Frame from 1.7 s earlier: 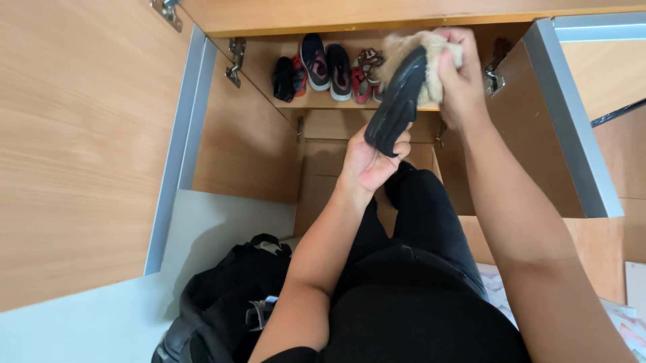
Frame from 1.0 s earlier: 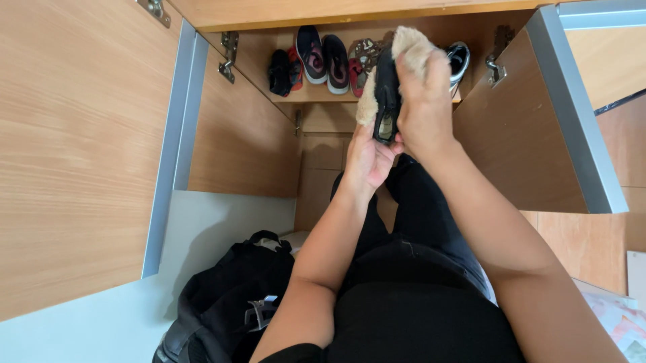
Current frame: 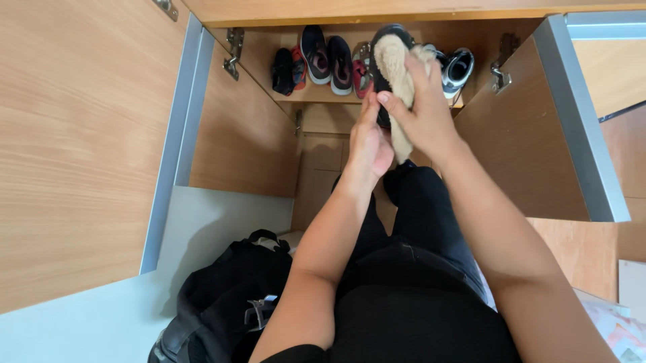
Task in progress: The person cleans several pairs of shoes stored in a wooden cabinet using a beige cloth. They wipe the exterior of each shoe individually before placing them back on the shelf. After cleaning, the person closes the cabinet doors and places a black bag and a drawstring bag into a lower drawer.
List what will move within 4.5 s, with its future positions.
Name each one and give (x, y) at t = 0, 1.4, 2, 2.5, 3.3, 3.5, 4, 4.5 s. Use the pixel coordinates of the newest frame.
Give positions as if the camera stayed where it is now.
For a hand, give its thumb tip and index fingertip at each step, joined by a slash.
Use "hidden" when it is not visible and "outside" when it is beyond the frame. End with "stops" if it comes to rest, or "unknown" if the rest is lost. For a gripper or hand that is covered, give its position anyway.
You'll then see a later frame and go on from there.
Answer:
beige cloth: (401, 76) (375, 104) (398, 90) (384, 85) (364, 88) (356, 84) (374, 101) (436, 68)
small black shoe: (384, 66) (305, 89) (295, 78) (294, 82) (291, 72) stops
navy and pink sneaker: (340, 66) (340, 66) (340, 66) (340, 66) (339, 70) (351, 82) (359, 72) (360, 77)
left hand: (372, 94)/(380, 77) (313, 109)/(299, 101) (320, 94)/(310, 75) (309, 99)/(305, 82) (349, 107)/(346, 102) (363, 122)/(358, 121) (370, 127)/(364, 126) (369, 123)/(354, 127)
right hand: (382, 95)/(405, 54) (380, 122)/(382, 83) (408, 78)/(394, 77) (408, 65)/(388, 65) (361, 110)/(366, 85) (366, 89)/(368, 66) (386, 106)/(383, 85) (464, 38)/(437, 28)

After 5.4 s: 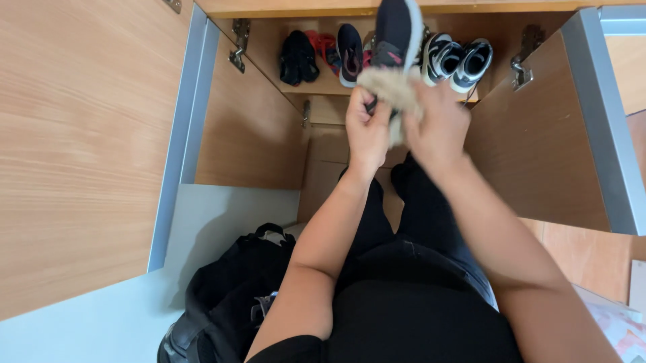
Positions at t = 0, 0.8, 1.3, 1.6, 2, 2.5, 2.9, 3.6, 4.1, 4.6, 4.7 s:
beige cloth: (391, 91) (389, 78) (408, 70) (442, 14) (420, 27) (438, 39) (442, 79) (454, 83) (373, 71) (442, 88) (443, 83)
navy and pink sneaker: (395, 52) (403, 50) (401, 73) (409, 97) (398, 94) (395, 76) (400, 76) (386, 82) (352, 71) (341, 72) (345, 70)
left hand: (390, 96)/(382, 103) (381, 99)/(373, 107) (377, 105)/(370, 108) (380, 115)/(366, 121) (379, 116)/(363, 126) (388, 116)/(376, 103) (377, 98)/(381, 91) (371, 91)/(371, 82) (381, 101)/(377, 78) (321, 67)/(314, 51) (330, 66)/(322, 49)
right hand: (411, 108)/(418, 77) (406, 90)/(406, 65) (416, 100)/(410, 74) (454, 30)/(460, 11) (418, 56)/(431, 29) (425, 60)/(455, 31) (435, 101)/(449, 93) (453, 95)/(473, 78) (382, 100)/(374, 73) (442, 114)/(445, 91) (438, 113)/(455, 80)

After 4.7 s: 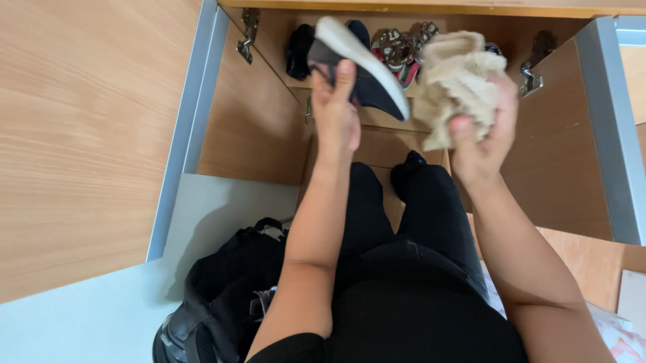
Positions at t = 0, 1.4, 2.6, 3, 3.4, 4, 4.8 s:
beige cloth: (456, 86) (406, 51) (400, 61) (429, 90) (425, 48) (466, 60) (444, 80)
navy and pink sneaker: (358, 71) (383, 93) (403, 102) (419, 106) (400, 83) (388, 64) (416, 103)
left hand: (343, 66)/(336, 49) (399, 97)/(406, 79) (416, 123)/(407, 122) (421, 125)/(419, 115) (406, 98)/(404, 87) (360, 70)/(379, 57) (407, 114)/(396, 99)
right hand: (450, 116)/(469, 83) (432, 59)/(432, 28) (412, 48)/(416, 35) (408, 67)/(412, 68) (421, 84)/(428, 52) (444, 85)/(464, 52) (452, 77)/(445, 76)

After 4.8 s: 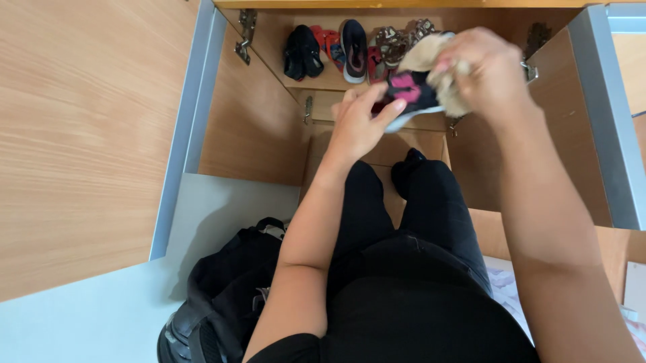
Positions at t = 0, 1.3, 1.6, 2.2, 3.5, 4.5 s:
beige cloth: (439, 69) (415, 100) (421, 93) (458, 54) (387, 31) (442, 55)
navy and pink sneaker: (412, 93) (338, 52) (332, 57) (330, 53) (318, 46) (318, 46)
navy and pink sneaker: (353, 50) (353, 50) (353, 50) (353, 50) (384, 57) (400, 32)
left hand: (403, 105)/(392, 90) (355, 79)/(342, 74) (353, 59)/(348, 55) (336, 79)/(333, 61) (385, 88)/(391, 86) (403, 88)/(401, 90)
right hand: (447, 66)/(440, 65) (417, 106)/(423, 91) (430, 89)/(441, 70) (480, 43)/(467, 35) (394, 38)/(409, 26) outside

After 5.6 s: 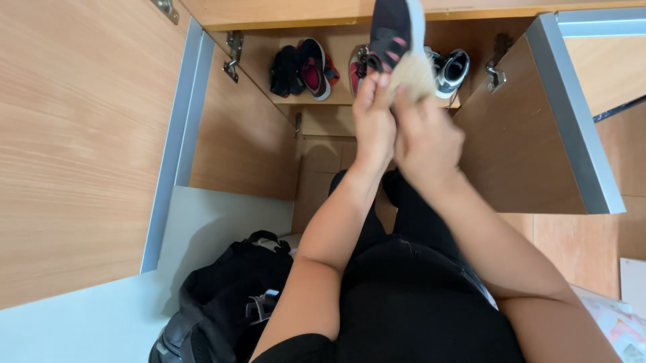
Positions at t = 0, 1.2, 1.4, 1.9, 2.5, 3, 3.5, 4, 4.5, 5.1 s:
beige cloth: (412, 79) (431, 81) (395, 79) (432, 107) (391, 126) (380, 120) (373, 105) (385, 149) (421, 122) (446, 121)
navy and pink sneaker: (396, 45) (378, 78) (405, 66) (402, 110) (369, 88) (366, 101) (359, 98) (327, 75) (382, 88) (419, 105)
left hand: (385, 76)/(394, 77) (409, 93)/(414, 77) (387, 84)/(392, 69) (398, 103)/(391, 91) (359, 83)/(364, 79) (349, 73)/(356, 70) (337, 72)/(344, 67) (290, 67)/(293, 52) (342, 94)/(349, 85) (412, 139)/(410, 134)
right hand: (400, 109)/(404, 87) (428, 63)/(438, 39) (397, 102)/(409, 66) (404, 39)/(405, 37) (389, 147)/(382, 127) (384, 114)/(389, 107) (385, 84)/(384, 80) (408, 121)/(403, 117) (442, 117)/(422, 81) (462, 100)/(448, 90)

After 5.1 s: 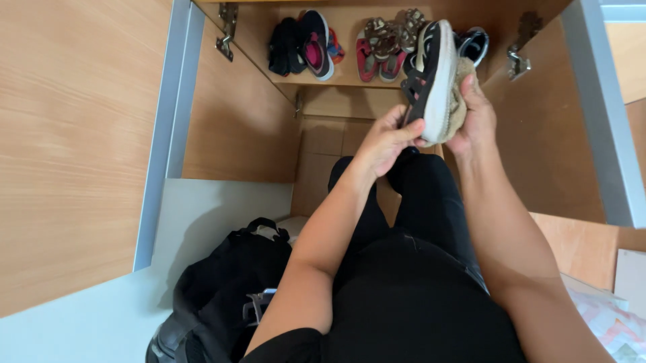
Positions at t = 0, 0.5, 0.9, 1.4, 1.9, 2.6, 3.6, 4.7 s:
beige cloth: (457, 99) (454, 103) (425, 118) (486, 117) (485, 86) (417, 87) (464, 90) (470, 39)
navy and pink sneaker: (429, 83) (350, 62) (358, 41) stops
black and white sneaker: (422, 48) (422, 48) (422, 48) (455, 31) (458, 37) (452, 57) (450, 47) (445, 21)
black and white sneaker: (471, 46) (471, 46) (471, 46) (471, 46) (471, 46) (471, 46) (471, 46) (451, 69)
left hand: (419, 120)/(417, 114) (355, 90)/(348, 80) (380, 88)/(377, 71) (459, 85)/(479, 65) (445, 76)/(431, 68) (417, 116)/(414, 108) (446, 87)/(436, 88) (450, 105)/(441, 96)
right hand: (475, 76)/(460, 64) (486, 80)/(456, 76) (447, 106)/(433, 94) (507, 105)/(491, 89) (480, 99)/(485, 79) (422, 101)/(428, 82) (457, 94)/(462, 88) (470, 45)/(480, 22)

